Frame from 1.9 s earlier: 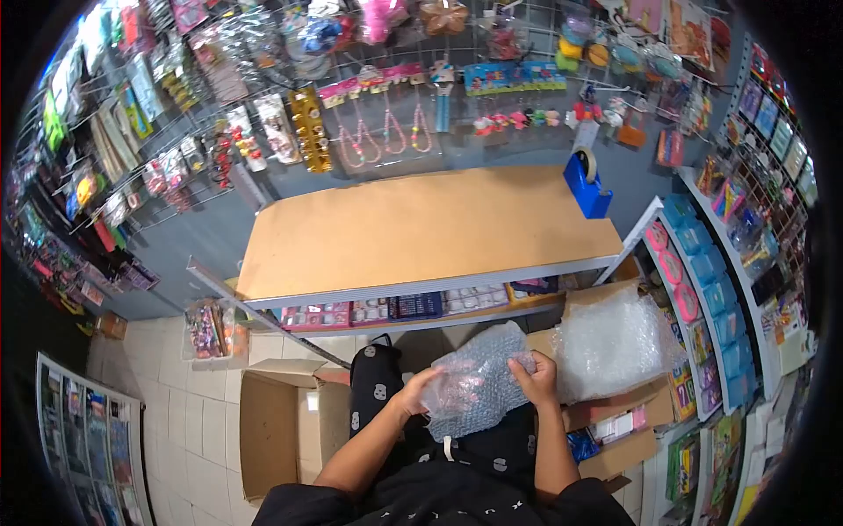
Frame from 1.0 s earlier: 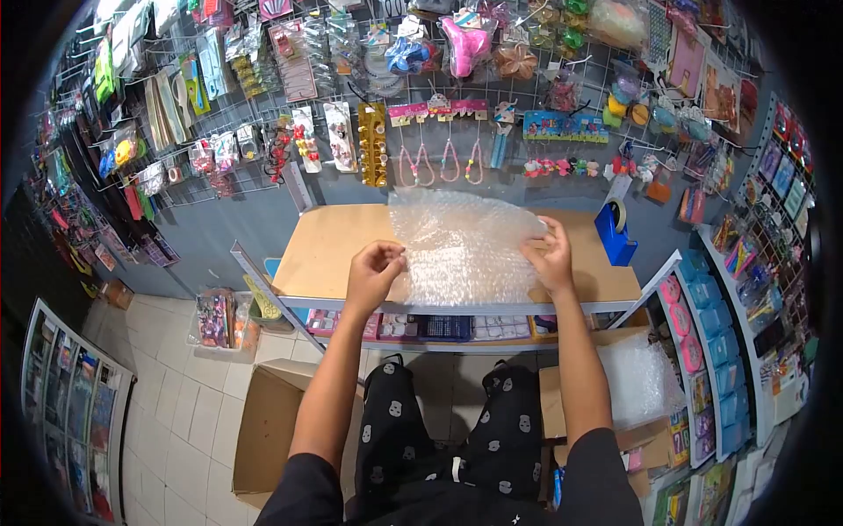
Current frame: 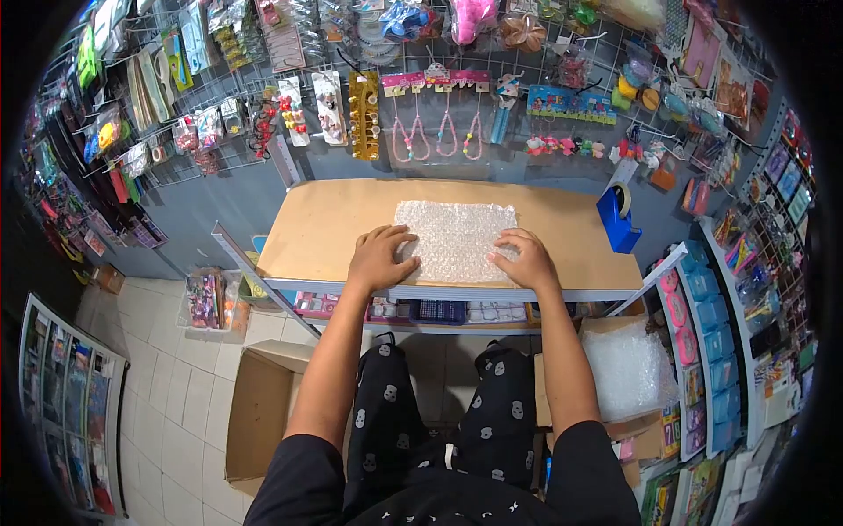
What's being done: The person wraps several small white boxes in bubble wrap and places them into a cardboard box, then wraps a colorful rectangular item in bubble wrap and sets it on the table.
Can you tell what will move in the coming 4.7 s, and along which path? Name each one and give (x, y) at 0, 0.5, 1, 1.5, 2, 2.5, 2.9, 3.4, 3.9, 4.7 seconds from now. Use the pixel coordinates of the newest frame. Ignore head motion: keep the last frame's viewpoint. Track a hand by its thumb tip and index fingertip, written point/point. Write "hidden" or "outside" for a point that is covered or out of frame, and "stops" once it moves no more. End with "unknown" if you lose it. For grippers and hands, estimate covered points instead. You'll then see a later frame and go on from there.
left hand: (416, 262)/(412, 239) (414, 256)/(412, 239) (415, 255)/(412, 239) (415, 255)/(412, 238) (418, 260)/(414, 237) (418, 260)/(412, 237) (413, 257)/(413, 237) (411, 252)/(411, 235) (404, 249)/(405, 232) (405, 249)/(405, 233)
right hand: (492, 258)/(498, 245) (498, 255)/(499, 245) (500, 254)/(500, 237) (502, 252)/(504, 240) (506, 249)/(511, 241) (533, 306)/(538, 304) (533, 416)/(534, 416) (568, 448)/(568, 447) (583, 465)/(582, 466) (571, 452)/(577, 451)

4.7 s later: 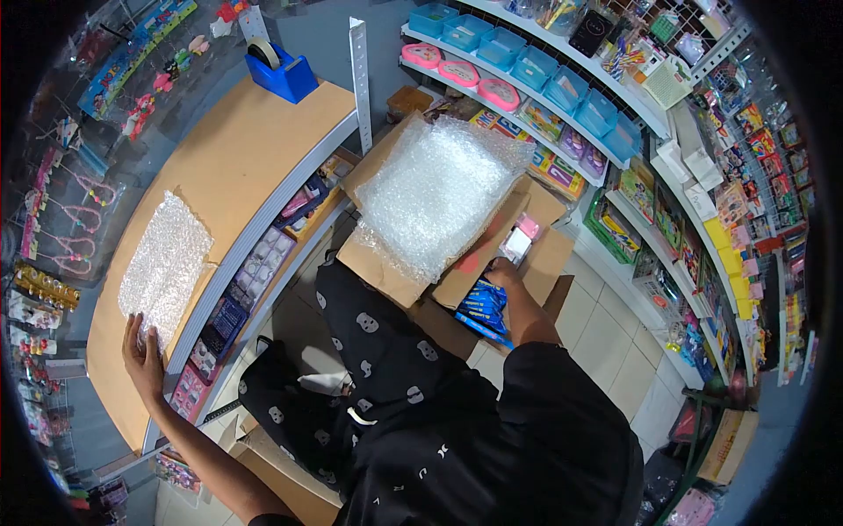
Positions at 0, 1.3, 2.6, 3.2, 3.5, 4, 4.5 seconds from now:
colorful striped rectangular pack: hidden (511, 254) (275, 269) (152, 272) (153, 277) (150, 285) (151, 284)
right hand: (480, 273)/(486, 267) (512, 258)/(517, 250) (281, 299)/(272, 241) (161, 291)/(148, 255) (167, 290)/(152, 261) (166, 302)/(152, 267) (166, 303)/(154, 267)

